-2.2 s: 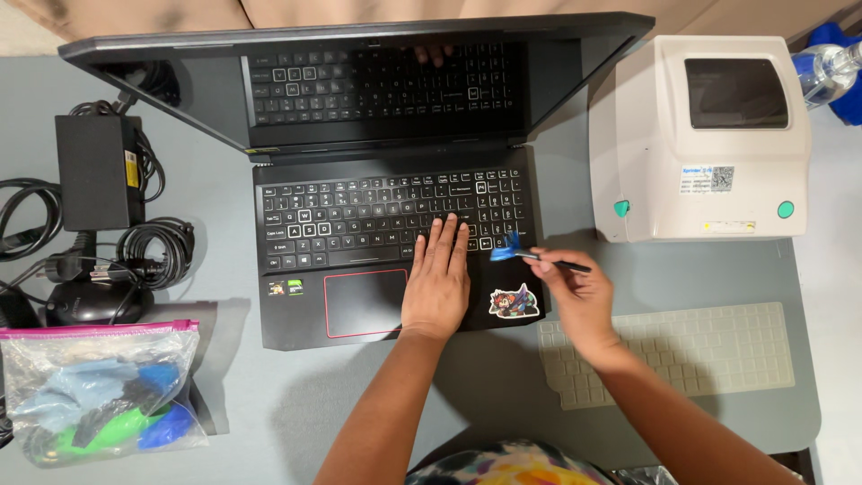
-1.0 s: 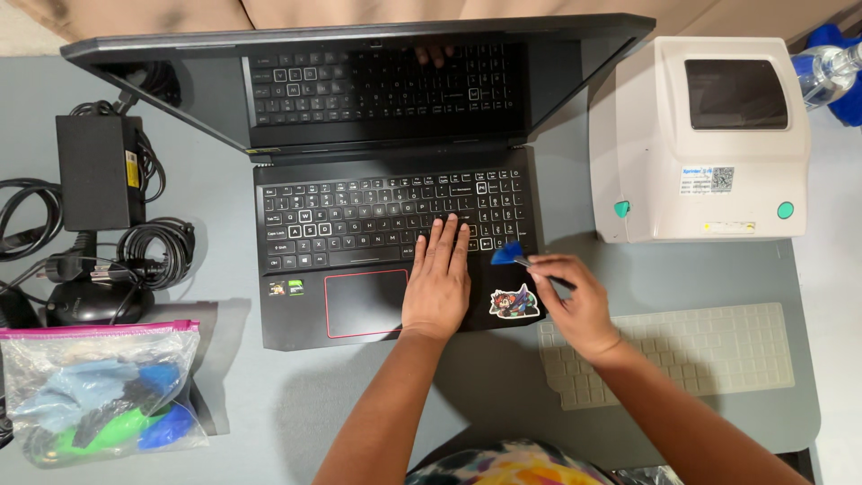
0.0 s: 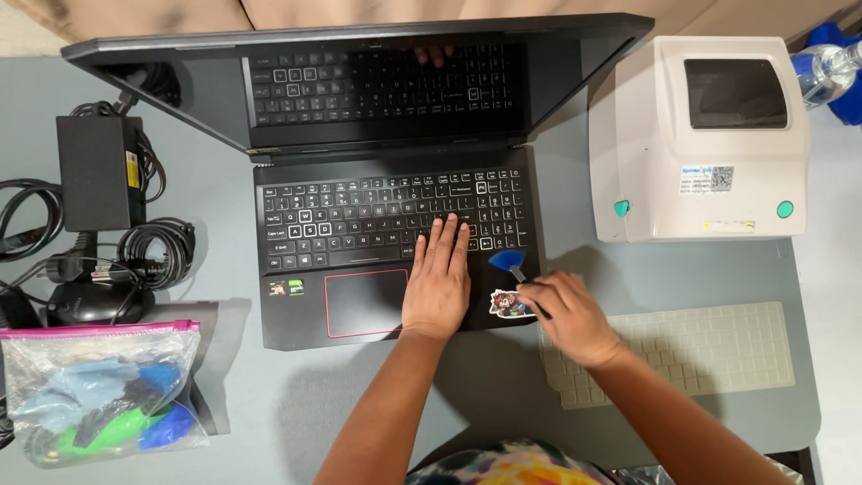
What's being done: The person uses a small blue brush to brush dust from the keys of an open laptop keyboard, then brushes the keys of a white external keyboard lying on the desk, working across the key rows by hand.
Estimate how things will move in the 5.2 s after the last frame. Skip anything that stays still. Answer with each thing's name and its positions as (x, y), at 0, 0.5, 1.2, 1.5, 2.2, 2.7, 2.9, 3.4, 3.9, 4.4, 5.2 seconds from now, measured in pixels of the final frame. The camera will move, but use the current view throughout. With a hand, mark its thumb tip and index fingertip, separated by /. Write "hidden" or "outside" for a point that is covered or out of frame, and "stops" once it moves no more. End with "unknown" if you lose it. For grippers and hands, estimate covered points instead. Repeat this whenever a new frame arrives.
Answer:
small blue fan brush with black handle: (523, 282) (503, 276) (530, 222) (513, 206) (498, 212) (484, 213) (480, 215) (481, 213) (478, 216) (481, 213) (476, 226)
right hand: (524, 299)/(525, 289) (502, 295)/(504, 284) (538, 218)/(534, 213) (517, 202)/(513, 201) (492, 213)/(495, 215) (481, 207)/(484, 207) (469, 212)/(473, 210) (474, 206)/(479, 210) (469, 205)/(477, 208) (472, 203)/(478, 207) (465, 210)/(471, 214)

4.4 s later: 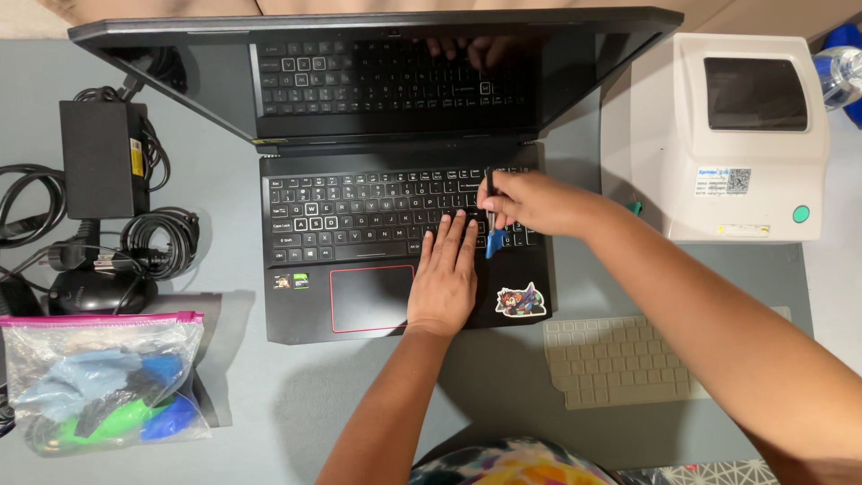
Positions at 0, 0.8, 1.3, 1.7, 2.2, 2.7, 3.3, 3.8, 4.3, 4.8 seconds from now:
small blue fan brush with black handle: (492, 213) (487, 226) (491, 203) (490, 212) (491, 223) (492, 201) (487, 237) (531, 205) (546, 263) (531, 264)
right hand: (483, 202)/(488, 206) (475, 210)/(481, 213) (481, 197)/(485, 200) (478, 200)/(485, 203) (481, 206)/(490, 209) (482, 195)/(488, 198) (475, 227)/(493, 225) (530, 200)/(534, 204) (551, 252)/(554, 264) (544, 250)/(542, 262)

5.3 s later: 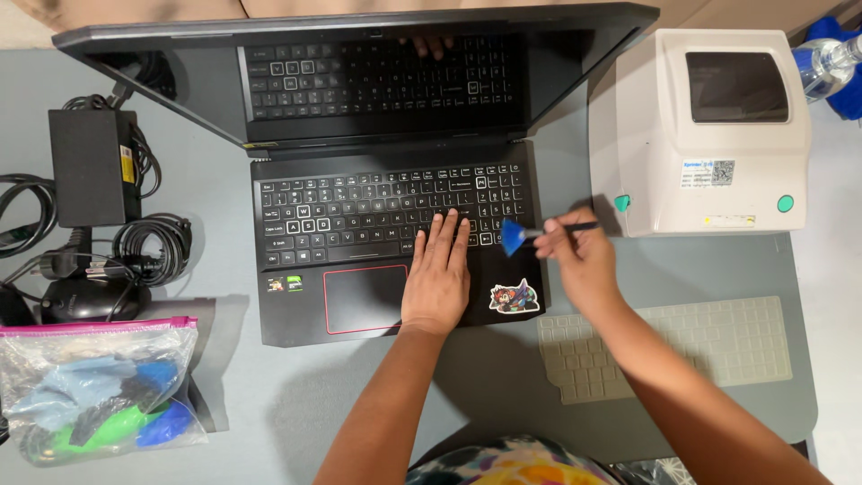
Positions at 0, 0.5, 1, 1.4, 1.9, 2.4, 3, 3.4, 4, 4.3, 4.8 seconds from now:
small blue fan brush with black handle: (545, 232) (541, 230) (541, 219) (547, 220) (530, 237) (551, 206) (541, 217) (549, 200) (541, 180) (530, 191) (523, 174)
right hand: (548, 223)/(550, 228) (545, 219)/(548, 226) (545, 206)/(547, 218) (549, 210)/(548, 217) (539, 216)/(539, 226) (559, 195)/(551, 206) (554, 194)/(549, 207) (556, 187)/(551, 200) (548, 161)/(546, 173) (538, 169)/(538, 176) (525, 161)/(522, 167)

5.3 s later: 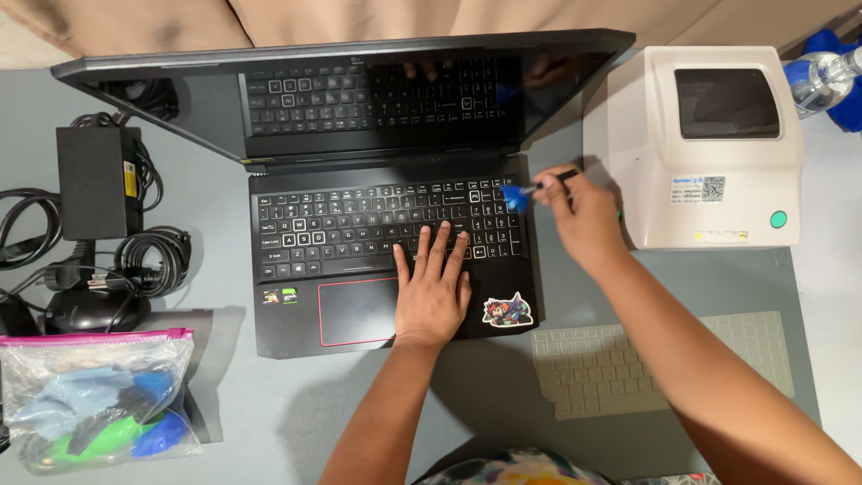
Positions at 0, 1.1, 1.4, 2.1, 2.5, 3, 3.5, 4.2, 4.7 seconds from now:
small blue fan brush with black handle: (539, 186) (547, 203) (550, 219) (559, 235) (555, 252) (561, 264) (535, 220) (525, 166) (498, 167)
right hand: (547, 179)/(541, 182) (559, 187)/(554, 193) (562, 209)/(558, 214) (568, 227)/(562, 232) (567, 240)/(559, 249) (581, 249)/(569, 257) (545, 224)/(544, 219) (533, 154)/(530, 157) (494, 164)/(500, 157)

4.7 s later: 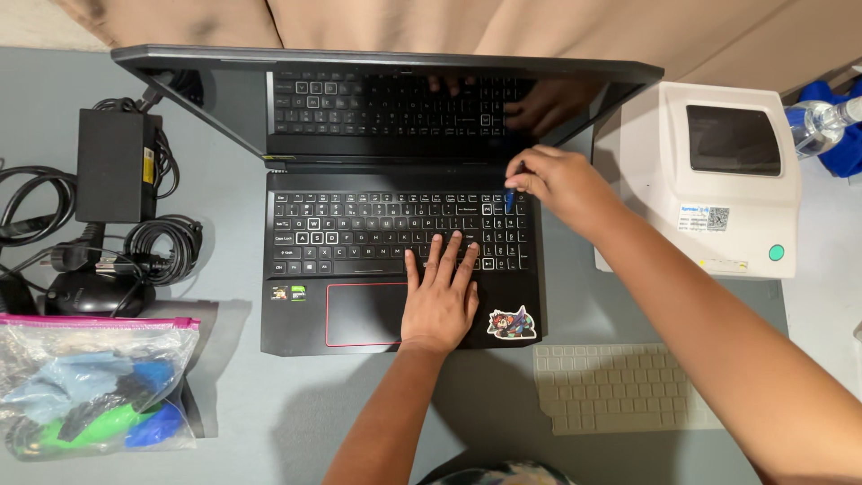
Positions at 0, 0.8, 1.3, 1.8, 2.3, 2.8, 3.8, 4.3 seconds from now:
small blue fan brush with black handle: (513, 186) (507, 204) (511, 223) (509, 223) (509, 254) (480, 257) (493, 255) (500, 254)
right hand: (509, 183)/(516, 177) (500, 203)/(507, 202) (505, 203)/(509, 206) (498, 212)/(507, 212) (514, 251)/(518, 248) (512, 311)/(506, 281) (552, 270)/(546, 248) (549, 271)/(540, 250)

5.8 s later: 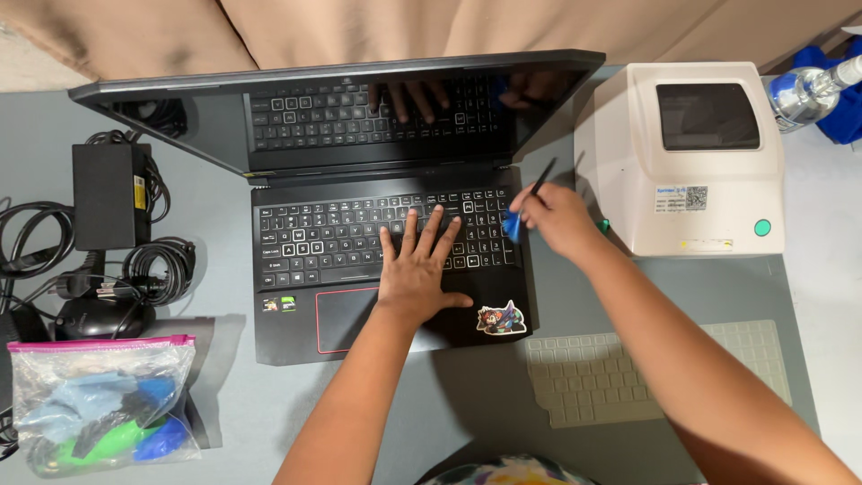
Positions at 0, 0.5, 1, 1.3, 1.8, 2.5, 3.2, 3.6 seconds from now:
small blue fan brush with black handle: (529, 199) (537, 195) (542, 236) (560, 245) (581, 247) (509, 267) (487, 310) (603, 293)
left hand: (471, 307)/(454, 219) (471, 308)/(461, 224) (467, 299)/(464, 248) (466, 306)/(459, 261) (433, 306)/(415, 263) (428, 324)/(406, 283) (415, 342)/(406, 305) (521, 381)/(525, 367)
right hand: (525, 198)/(515, 204) (527, 201)/(517, 198) (535, 240)/(526, 241) (547, 249)/(537, 242) (573, 251)/(569, 247) (504, 267)/(496, 264) (493, 303)/(476, 312) (607, 293)/(595, 285)

